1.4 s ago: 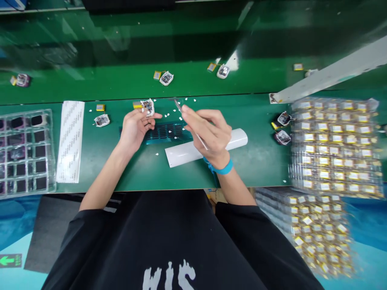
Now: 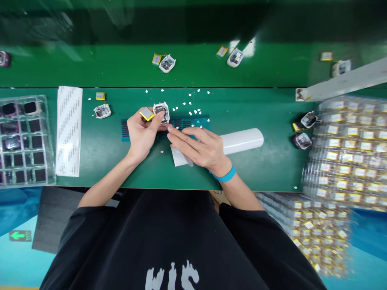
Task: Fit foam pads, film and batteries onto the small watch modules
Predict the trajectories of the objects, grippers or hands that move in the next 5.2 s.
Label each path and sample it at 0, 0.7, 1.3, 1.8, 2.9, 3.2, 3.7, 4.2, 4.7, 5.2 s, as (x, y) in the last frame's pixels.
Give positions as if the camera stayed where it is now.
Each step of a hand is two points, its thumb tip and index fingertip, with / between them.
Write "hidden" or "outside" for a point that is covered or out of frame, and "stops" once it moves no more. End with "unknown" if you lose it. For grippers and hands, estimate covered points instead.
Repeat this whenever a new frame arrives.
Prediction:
white watch module with yellow battery: (161, 113) (162, 115) (113, 62) (84, 74) stops
white watch module with yellow battery: (167, 64) (167, 64) (167, 64) (158, 61) (178, 134) (174, 131) (178, 138) stops
metal tweezers: (180, 146) (189, 140) (196, 137) (198, 132) (191, 140) (191, 135) (197, 139) (194, 138) (191, 142) (196, 134)
left hand: (167, 110)/(159, 113) (169, 110)/(159, 112) (119, 63)/(113, 62) (151, 63)/(154, 57) (182, 130)/(170, 127) (179, 126)/(174, 118) (187, 135)/(183, 132) (186, 134)/(180, 130) (185, 134)/(174, 132) (184, 134)/(173, 136)
right hand: (175, 143)/(161, 138) (181, 137)/(171, 130) (191, 132)/(183, 124) (192, 135)/(184, 123) (185, 134)/(176, 130) (184, 131)/(176, 128) (193, 132)/(181, 129) (193, 130)/(180, 123) (189, 138)/(176, 131) (183, 132)/(176, 130)

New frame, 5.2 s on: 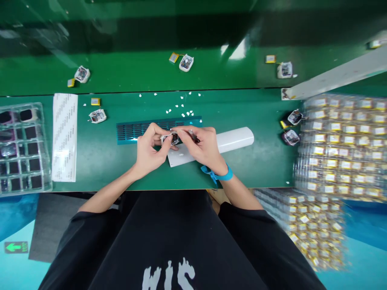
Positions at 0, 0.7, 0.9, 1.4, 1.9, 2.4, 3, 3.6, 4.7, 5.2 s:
white watch module with yellow battery: (170, 139) (173, 178) (167, 175) (167, 175) (165, 160) (169, 164) (168, 165) (171, 169) (181, 138) (159, 119)
metal tweezers: (189, 135) (214, 154) (195, 157) (187, 158) (201, 156) (197, 159) (196, 158) (207, 166) (217, 117) (185, 138)
curled glossy white film sheet: (210, 147) (210, 147) (205, 145) (202, 145) (199, 150) stops
left hand: (177, 136)/(167, 137) (174, 178)/(175, 177) (169, 174)/(169, 175) (164, 173)/(169, 174) (170, 163)/(170, 155) (177, 173)/(176, 156) (176, 173)/(175, 158) (171, 166)/(177, 161) (176, 131)/(180, 133) (162, 119)/(159, 122)
right hand: (175, 134)/(170, 132) (233, 139)/(199, 157) (190, 152)/(181, 157) (178, 156)/(173, 161) (200, 148)/(184, 155) (191, 152)/(176, 159) (190, 151)/(177, 160) (206, 160)/(188, 162) (208, 116)/(202, 104) (180, 137)/(171, 129)

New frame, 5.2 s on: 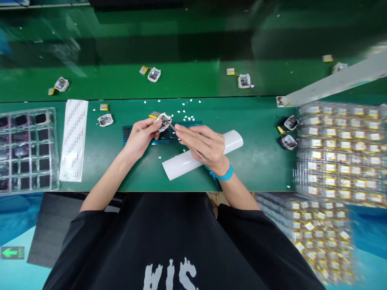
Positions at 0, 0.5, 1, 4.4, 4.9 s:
white watch module with yellow battery: (163, 122) (156, 123) (158, 125) (115, 83) (115, 83)
metal tweezers: (187, 140) (182, 147) (179, 148) (195, 150) (187, 147)
left hand: (165, 123)/(163, 126) (161, 123)/(150, 127) (162, 124)/(151, 128) (59, 187)/(60, 188) (95, 148)/(84, 141)
right hand: (182, 139)/(174, 132) (176, 144)/(164, 141) (174, 147)/(163, 144) (180, 158)/(187, 149) (173, 150)/(186, 151)

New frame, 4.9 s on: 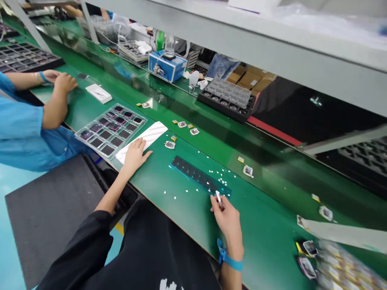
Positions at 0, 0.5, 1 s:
metal tweezers: (219, 199) (232, 212) (232, 212)
long white adhesive backing strip: (143, 140) (145, 137) (145, 122)
left hand: (149, 151)/(147, 142) (140, 141)/(140, 138) (132, 127)/(131, 132)
right hand: (210, 193)/(212, 202) (224, 203)/(219, 209) (224, 202)/(220, 210)

